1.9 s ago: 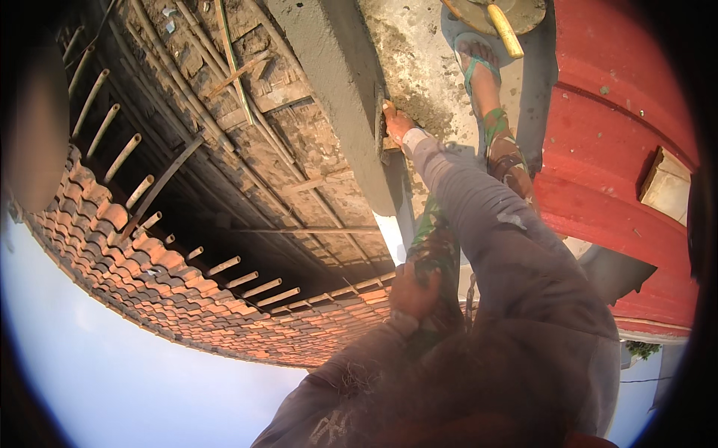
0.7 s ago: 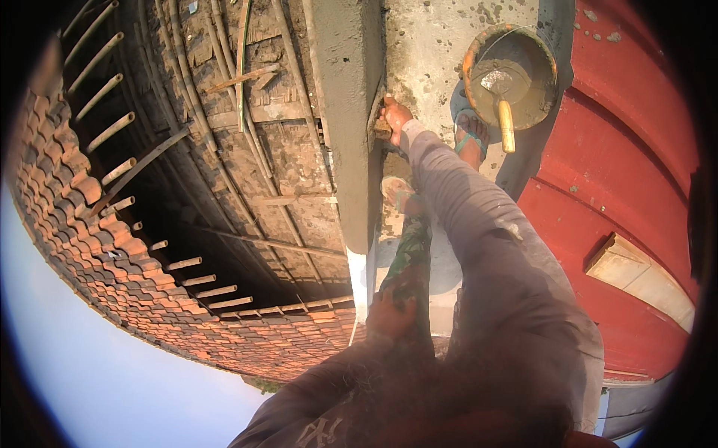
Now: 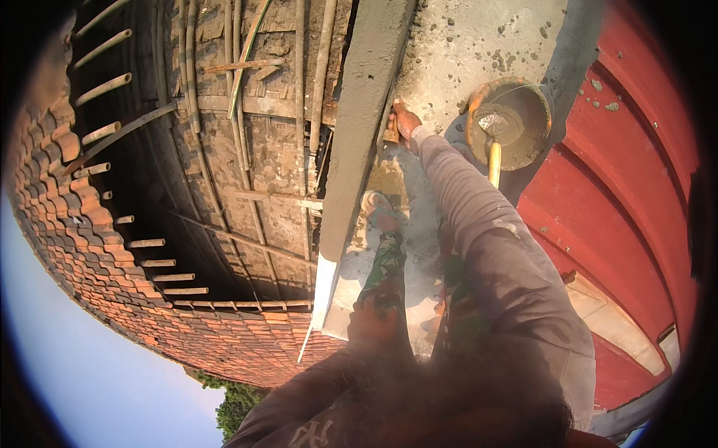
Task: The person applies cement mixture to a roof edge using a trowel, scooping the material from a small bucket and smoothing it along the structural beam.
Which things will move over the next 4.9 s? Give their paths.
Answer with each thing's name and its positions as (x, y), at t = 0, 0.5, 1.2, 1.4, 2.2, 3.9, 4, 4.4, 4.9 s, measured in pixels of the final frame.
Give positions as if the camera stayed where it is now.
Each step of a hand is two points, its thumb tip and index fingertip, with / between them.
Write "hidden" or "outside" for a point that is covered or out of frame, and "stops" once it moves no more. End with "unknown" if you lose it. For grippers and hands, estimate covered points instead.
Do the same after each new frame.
wooden plastering float: (389, 121) outside (429, 72) (447, 5) (430, 27) (401, 80) (396, 91) (406, 133) (407, 154)
left hand: (396, 310)/(371, 297) (379, 294)/(356, 278) (373, 295)/(352, 278) (329, 272)/(323, 268) (356, 245)/(359, 245) (334, 334)/(337, 333) (333, 333)/(336, 332) (322, 330)/(324, 329) (337, 343)/(340, 342)
right hand: (396, 99)/(386, 117) outside (421, 86)/(435, 75) (440, 16)/(453, 14) (432, 46)/(442, 36) (395, 79)/(406, 79) (387, 98)/(395, 97) (404, 150)/(416, 141) (408, 170)/(411, 158)

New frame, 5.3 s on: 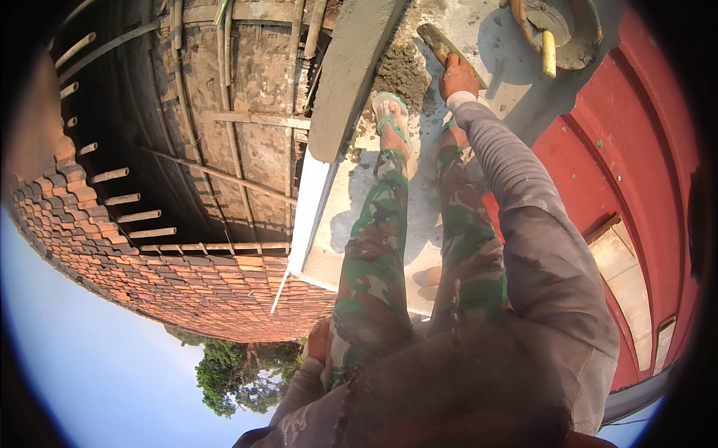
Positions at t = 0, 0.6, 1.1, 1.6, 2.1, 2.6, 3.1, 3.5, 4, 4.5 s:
wooden plastering float: (448, 53) (422, 61) (406, 142) (407, 105) (385, 137) (356, 159) (358, 142) (416, 180) (405, 143) (412, 191)
left hand: (332, 327)/(327, 318) (347, 280)/(324, 263) (296, 168)/(299, 172) (294, 173)/(304, 179) (295, 170)/(308, 175) (291, 169)/(305, 178) (290, 167)/(301, 175) (289, 169)/(297, 176) (291, 168)/(302, 175) (291, 163)/(297, 170)
right hand: (449, 71)/(450, 61) (424, 66)/(426, 60) (406, 146)/(403, 138) (406, 115)/(404, 106) (383, 149)/(385, 139) (359, 158)/(361, 149) (359, 145)/(366, 143) (414, 181)/(419, 179) (408, 144)/(408, 139) (408, 195)/(414, 194)

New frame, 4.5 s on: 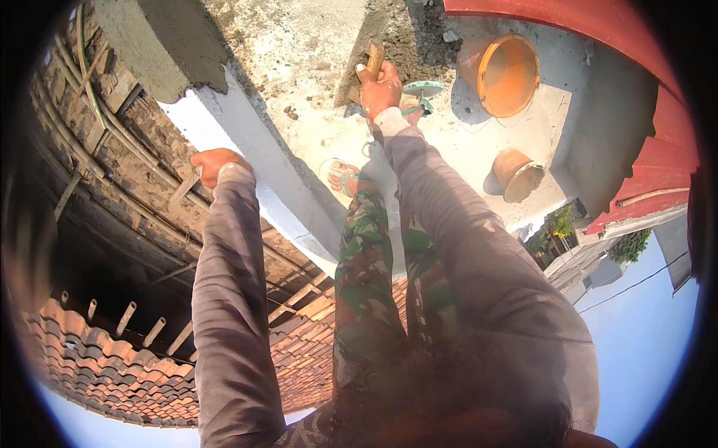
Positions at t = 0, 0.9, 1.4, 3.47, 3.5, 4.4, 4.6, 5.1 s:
wooden plastering float: (363, 62) (494, 71) (514, 68) (529, 61) (521, 66) (472, 108) stops
orange plastic bucket: (503, 75) (503, 75) (503, 75) (503, 75) (503, 75) (500, 70) (508, 76) (544, 129)
left hand: (197, 161)/(220, 166) (216, 171)/(198, 175) (210, 175)/(198, 178) (199, 146)/(198, 153) (190, 153)/(194, 154) (298, 276)/(289, 265) (276, 267)/(275, 267) (271, 307)/(277, 314)
right hand: (362, 69)/(372, 66) (495, 83)/(502, 75) (515, 78)/(518, 77) (508, 88)/(520, 85) (508, 91)/(519, 87) (493, 99)/(485, 97) (503, 101)/(498, 97) (560, 119)/(553, 115)

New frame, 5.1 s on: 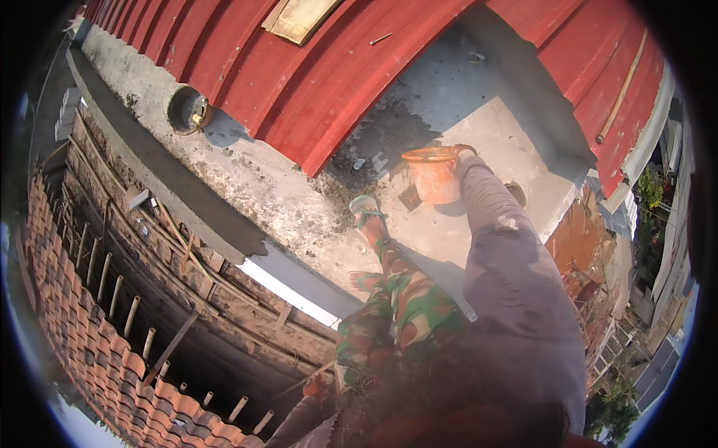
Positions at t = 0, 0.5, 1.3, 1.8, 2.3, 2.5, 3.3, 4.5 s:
orange plastic bucket: (436, 172) (463, 114) (457, 350) (551, 224) (524, 301) (518, 321) (547, 275) (513, 307)
left hand: (317, 373)/(324, 379) (287, 353)/(295, 354) (271, 369)/(279, 366) (278, 374)/(282, 367) (332, 369)/(329, 362) (312, 352)/(310, 344) (322, 336)/(312, 323) (506, 227)/(479, 220)
right hand: (455, 147)/(452, 148) (483, 138)/(481, 135) (471, 342)/(470, 341) (572, 228)/(568, 228) (533, 317)/(539, 308) (523, 321)/(523, 314) (557, 311)/(565, 305) (519, 328)/(519, 327)

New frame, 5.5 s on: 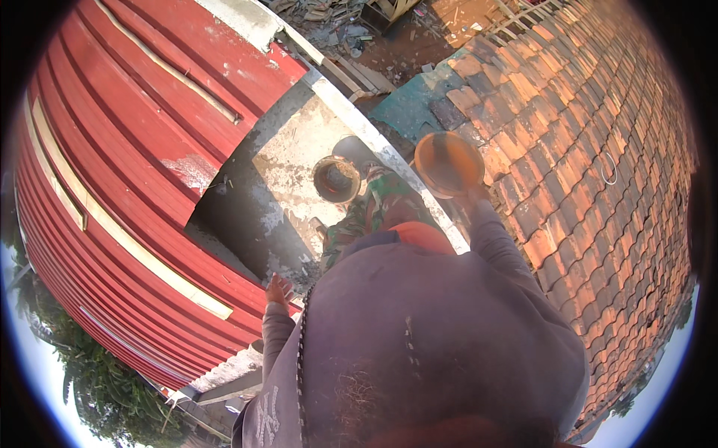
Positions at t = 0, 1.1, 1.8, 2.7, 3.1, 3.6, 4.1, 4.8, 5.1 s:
orange plastic bucket: (449, 165) (344, 3) hidden hidden hidden hidden hidden hidden hidden
cement-stained pale orange bucket: (337, 179) (337, 179) (337, 179) (340, 178) (365, 163) (370, 46) outside hidden hidden
left hand: (274, 272)/(278, 273) (291, 251)/(296, 252) (298, 259)/(306, 260) (346, 297)/(348, 303) (319, 286)/(322, 287) (302, 263)/(304, 258) (315, 277)/(316, 268) (366, 286)/(375, 287) (412, 300)/(415, 298)
right hand: (468, 183)/(465, 184) (421, 108)/(424, 109) (427, 119)/(428, 122) (352, 172)/(359, 170) (353, 169)/(357, 167) (374, 31)/(374, 31) (380, 30)/(381, 32) (380, 94)/(384, 93) (325, 126)/(327, 120)

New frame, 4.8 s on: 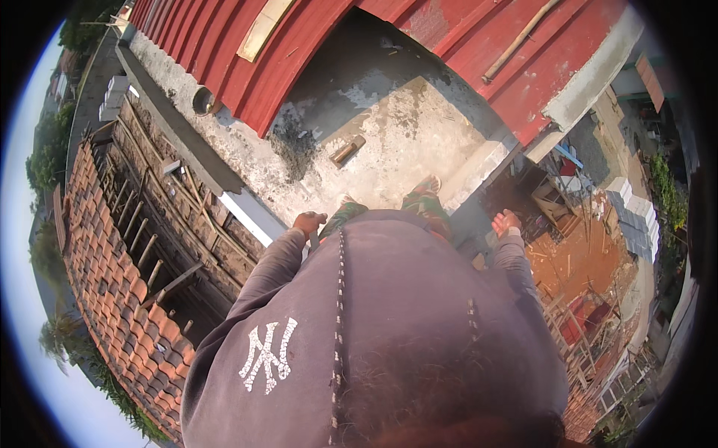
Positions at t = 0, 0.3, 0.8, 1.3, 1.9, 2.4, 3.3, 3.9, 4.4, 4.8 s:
wooden plastering float: (347, 151) (347, 151) (347, 151) (347, 151) (347, 151) (347, 151) (355, 165) (386, 150) (277, 101) (178, 98)
left hand: (326, 215)/(323, 223) (307, 261)/(306, 262) (296, 256)/(310, 259) (191, 225)/(207, 214) (111, 224)/(117, 236) (253, 194)/(260, 193) (259, 236)/(254, 239) (257, 228)/(257, 234) (225, 218)/(235, 220) (189, 164)/(188, 175)
right hand: (505, 209)/(503, 211) (486, 165)/(486, 166) (427, 173)/(429, 180) (365, 108)/(365, 116) (382, 147)/(380, 153) (343, 186)/(347, 191) (358, 164)/(364, 170) (392, 150)/(403, 143) (283, 100)/(285, 99) (183, 98)/(186, 98)

